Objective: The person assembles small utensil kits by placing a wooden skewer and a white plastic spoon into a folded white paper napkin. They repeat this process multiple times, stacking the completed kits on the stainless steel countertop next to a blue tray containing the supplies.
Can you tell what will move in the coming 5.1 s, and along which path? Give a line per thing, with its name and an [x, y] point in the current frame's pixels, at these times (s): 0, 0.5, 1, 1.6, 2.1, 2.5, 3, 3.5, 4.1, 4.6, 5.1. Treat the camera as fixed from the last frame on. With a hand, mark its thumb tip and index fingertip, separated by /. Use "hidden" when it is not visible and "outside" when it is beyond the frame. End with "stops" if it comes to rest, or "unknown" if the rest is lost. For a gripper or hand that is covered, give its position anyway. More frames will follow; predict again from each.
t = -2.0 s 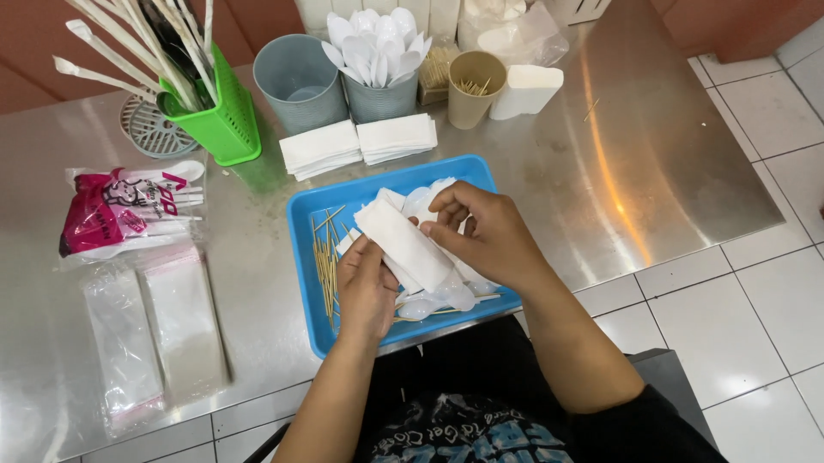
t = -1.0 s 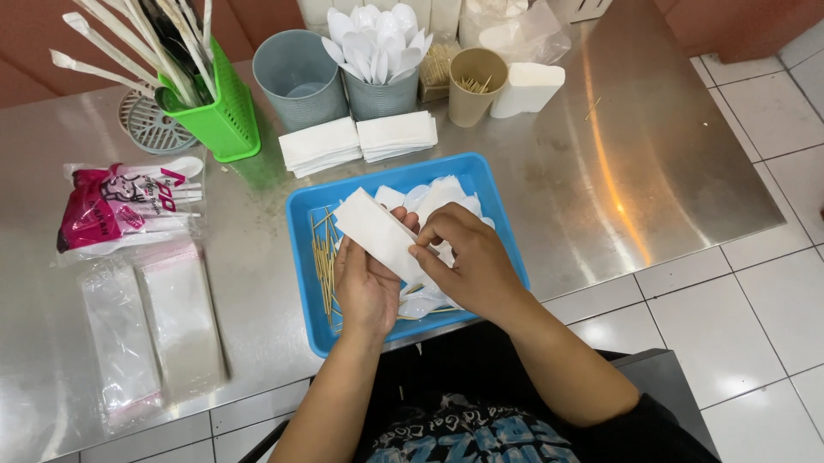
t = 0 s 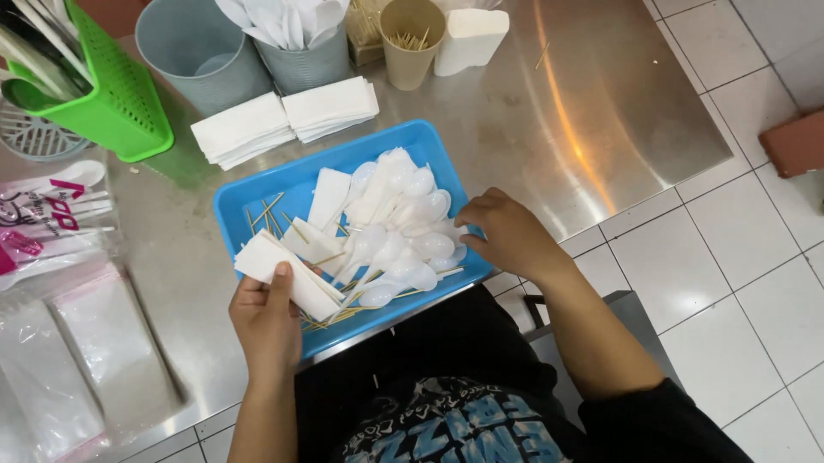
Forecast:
stack of folded white napkins: [287, 275] [302, 279] [332, 264] [361, 242] [345, 232] [345, 231] [304, 266] [261, 298] [309, 252] [306, 236] [302, 240]
folded white napkin: [418, 224] [419, 221] [432, 222] [362, 221] hidden hidden hidden hidden hidden hidden hidden
folded white napkin: [377, 190] [377, 190] [377, 190] [377, 190] [377, 190] [377, 190] [377, 190] [363, 195] [340, 166] [287, 232] hidden
left hand: [285, 264]/[288, 258] [298, 270]/[300, 259] [318, 252]/[331, 238] [354, 234]/[369, 225] [339, 226]/[353, 220] [309, 222]/[345, 213] [302, 260]/[306, 248] [255, 294]/[257, 271] [295, 245]/[304, 227] [306, 227]/[315, 211] [288, 231]/[305, 221]
right hand: [466, 236]/[458, 229] [448, 238]/[447, 220] [461, 215]/[455, 209] [369, 250]/[375, 263] [353, 280]/[366, 288] [356, 275]/[365, 282] [421, 209]/[411, 200] [390, 181]/[375, 188] [385, 162]/[380, 158] [325, 246]/[331, 254] [322, 259]/[323, 254]

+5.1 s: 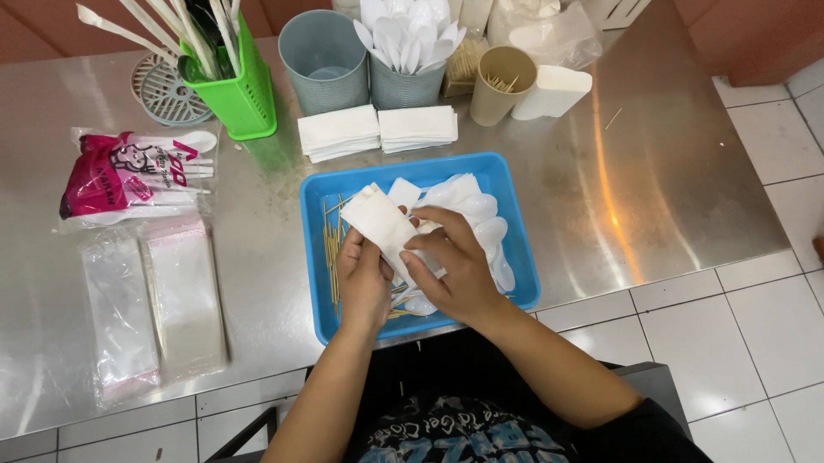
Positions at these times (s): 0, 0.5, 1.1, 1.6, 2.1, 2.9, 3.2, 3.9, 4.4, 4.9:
stack of folded white napkins: [390, 231] [391, 235] [390, 238] [310, 272] [316, 282] [350, 268] [345, 271] [346, 281] [329, 292] [335, 280]
folded white napkin: [383, 236] [383, 236] [383, 236] [383, 236] [370, 243] [345, 267] hidden hidden hidden hidden
folded white napkin: [404, 193] [404, 193] [404, 193] [404, 193] [404, 193] [404, 193] [404, 193] [404, 193] [385, 220] [382, 199]
left hand: [378, 222]/[393, 216] [376, 230]/[384, 213] [369, 238]/[387, 229] [301, 266]/[306, 254] [313, 275]/[316, 255] [317, 254]/[341, 236] [331, 258]/[339, 240] [322, 266]/[352, 257] [295, 276]/[331, 273] [303, 270]/[337, 251]
right hand: [407, 251]/[409, 247] [418, 233]/[418, 228] [400, 235]/[403, 232] [414, 222]/[407, 222] [383, 244]/[382, 235] [362, 264]/[364, 240] [352, 271]/[352, 249] [340, 266]/[348, 208] [399, 196]/[411, 179] [400, 184]/[401, 174]

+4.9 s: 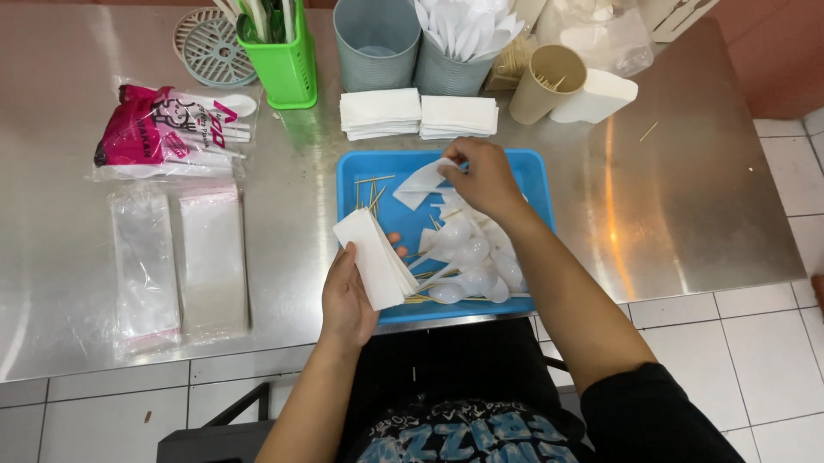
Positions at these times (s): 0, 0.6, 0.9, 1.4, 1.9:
stack of folded white napkins: [375, 257] [403, 266] [396, 259] [341, 238] [400, 222]
folded white napkin: [422, 183] [402, 263] hidden hidden hidden
left hand: [346, 243]/[379, 229] [359, 237]/[391, 220] [386, 236]/[400, 222] [335, 222]/[340, 220] [400, 210]/[386, 190]
right hand: [442, 170]/[444, 159] [399, 247]/[399, 241] [388, 223]/[388, 194] [457, 286]/[444, 257] [453, 269]/[455, 265]

